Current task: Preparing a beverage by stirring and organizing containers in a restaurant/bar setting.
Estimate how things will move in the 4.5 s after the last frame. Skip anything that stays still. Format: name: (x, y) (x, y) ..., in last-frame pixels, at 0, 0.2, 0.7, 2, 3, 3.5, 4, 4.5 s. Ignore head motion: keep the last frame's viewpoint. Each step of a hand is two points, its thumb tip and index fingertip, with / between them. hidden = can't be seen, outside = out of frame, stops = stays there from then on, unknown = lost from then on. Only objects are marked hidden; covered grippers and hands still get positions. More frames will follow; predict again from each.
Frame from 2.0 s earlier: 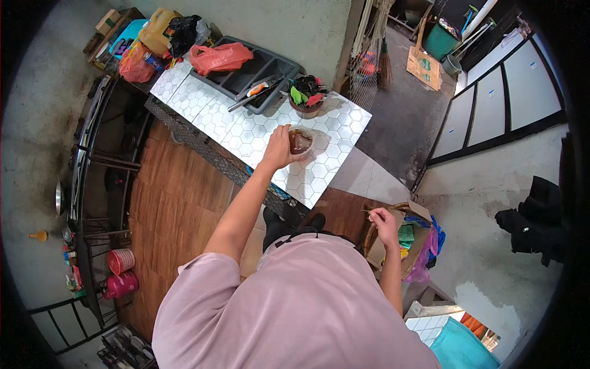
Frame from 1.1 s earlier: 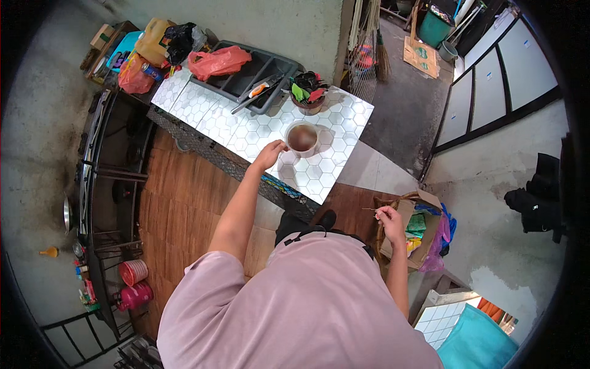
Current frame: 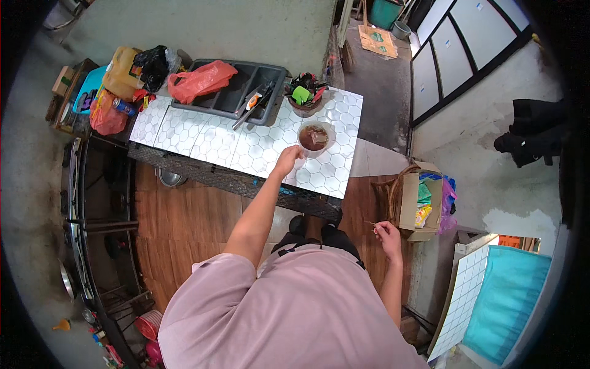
clear plastic measuring jug of tea: (314, 139) (313, 139) (309, 139) (351, 91) (393, 42) (388, 14) outside outside
small thin stick: (370, 222) (368, 227) (372, 228) hidden (444, 78) (437, 49) (429, 11) outside
left hand: (300, 146)/(302, 157) (295, 144)/(297, 155) (289, 138)/(291, 151) (320, 74)/(326, 90) (375, 33)/(379, 41) (373, 6)/(377, 11) outside outside
right hand: (378, 226)/(376, 226) (375, 228)/(373, 229) (378, 230)/(376, 231) (425, 169)/(422, 170) (452, 79)/(450, 81) (444, 48)/(442, 49) (431, 11)/(431, 12) outside

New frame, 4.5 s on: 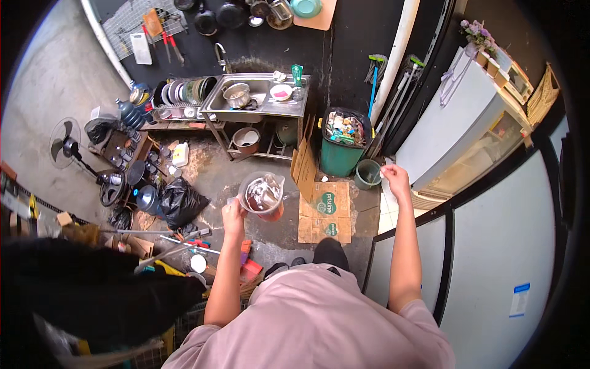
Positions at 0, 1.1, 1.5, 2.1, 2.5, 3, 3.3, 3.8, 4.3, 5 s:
clear plastic measuring jug of tea: (263, 196) (314, 73) (366, 86) (450, 127) (482, 149) (507, 162) (517, 166) (527, 181) (535, 182) (538, 181)
left hand: (236, 197)/(246, 203) (295, 94)/(295, 100) (344, 98)/(343, 103) (431, 132)/(426, 135) (467, 154)/(460, 151) (489, 166)/(484, 164) (496, 168)/(494, 172) (511, 179)/(509, 181) (523, 181)/(521, 186) (524, 181)/(523, 186)
right hand: (382, 169)/(382, 170) (354, 190)/(355, 190) (377, 191)/(377, 192) (439, 193)/(438, 194) (446, 214)/(444, 215) (460, 227)/(457, 228) (449, 241)/(446, 242) (495, 242)/(493, 242) (522, 224)/(521, 224) (532, 206)/(531, 205)

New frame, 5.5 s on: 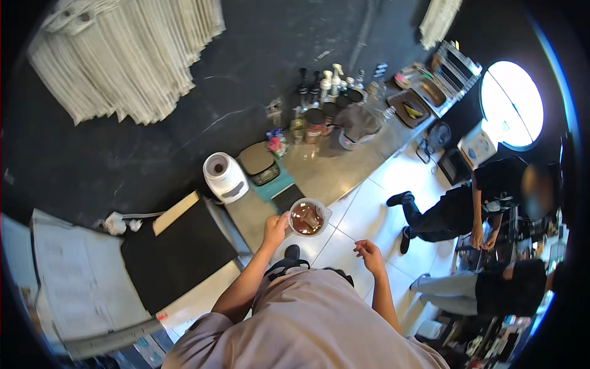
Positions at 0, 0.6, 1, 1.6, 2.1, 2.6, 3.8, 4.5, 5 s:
clear plastic measuring jug of tea: (307, 218) (337, 170) (335, 158) stops
long metal bar spoon: hidden hidden hidden hidden hidden hidden hidden (452, 111) (465, 143)
left hand: (286, 212)/(285, 228) (314, 174)/(317, 182) (307, 168)/(311, 172) (301, 173)/(298, 174) (407, 130)/(405, 138) (457, 101)/(455, 103) (453, 108)/(453, 110) (453, 107)/(452, 110) (462, 148)/(462, 145)
right hand: (358, 245)/(356, 244) (379, 232)/(377, 231) (395, 215)/(392, 214) (411, 205)/(407, 204) (428, 153)/(424, 152) (461, 119)/(458, 118) (449, 75)/(448, 75) (458, 117)/(457, 118) (467, 129)/(465, 137)

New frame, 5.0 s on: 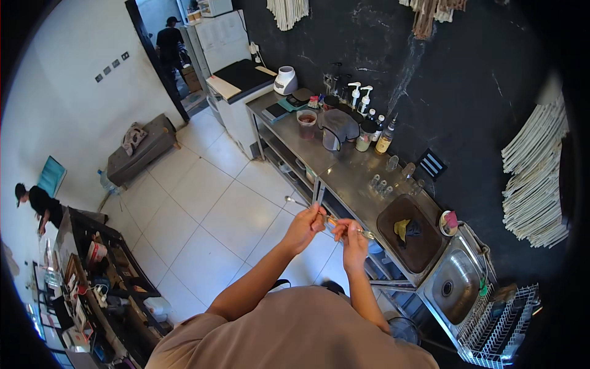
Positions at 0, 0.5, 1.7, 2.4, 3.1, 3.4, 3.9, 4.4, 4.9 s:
long metal bar spoon: (329, 219) (345, 142) (319, 112) stops
left hand: (316, 203)/(325, 214) (297, 158)/(304, 165) (257, 111)/(261, 117) (265, 119)/(269, 125) (264, 122)/(268, 127) stops
right hand: (355, 224)/(342, 223) (346, 136)/(336, 141) (322, 107)/(323, 114) (322, 104)/(322, 110) stops

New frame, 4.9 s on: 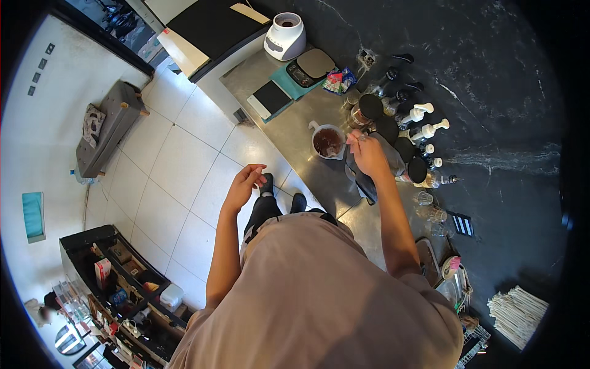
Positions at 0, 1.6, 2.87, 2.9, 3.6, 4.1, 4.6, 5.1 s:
long metal bar spoon: (348, 142) (348, 139) (340, 141) (340, 141) (333, 137) (338, 135) (346, 145) (338, 145)
left hand: (259, 169)/(266, 169) (262, 169)/(268, 170) (263, 170)/(269, 170) (263, 170)/(269, 171) (264, 170)/(270, 171) (259, 164)/(265, 165) (291, 130)/(298, 115) (316, 132)/(321, 128)
right hand: (352, 136)/(352, 139) (353, 133)/(353, 138) (341, 136)/(339, 138) (340, 136)/(337, 138) (331, 136)/(332, 137) (337, 131)/(339, 134) (347, 140)/(349, 144) (340, 140)/(341, 144)

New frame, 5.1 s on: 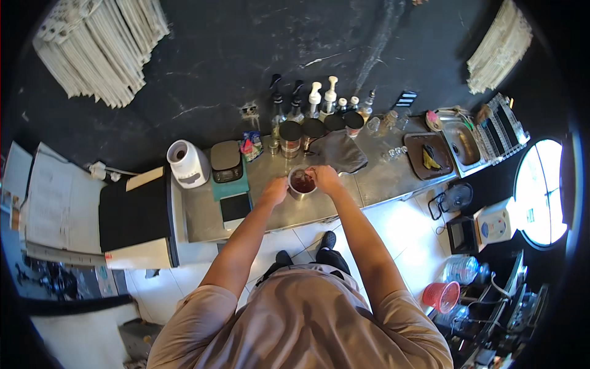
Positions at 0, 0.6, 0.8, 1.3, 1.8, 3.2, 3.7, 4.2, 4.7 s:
long metal bar spoon: (309, 173) (298, 185) (297, 175) (293, 183) (295, 182) (290, 181) (288, 176) stops
left hand: (286, 186)/(284, 181) (279, 186)/(281, 181) (276, 186)/(277, 181) (275, 187)/(270, 178) (279, 186)/(269, 178) (286, 224)/(281, 219) (315, 262)/(311, 256) (318, 255)/(314, 249) (289, 250)/(288, 243)
right hand: (306, 170)/(308, 171) (300, 184)/(298, 181) (299, 175)/(299, 175) (293, 180)/(291, 180) (296, 179)/(297, 180) (289, 182)/(288, 183) (285, 176)/(284, 177) stops

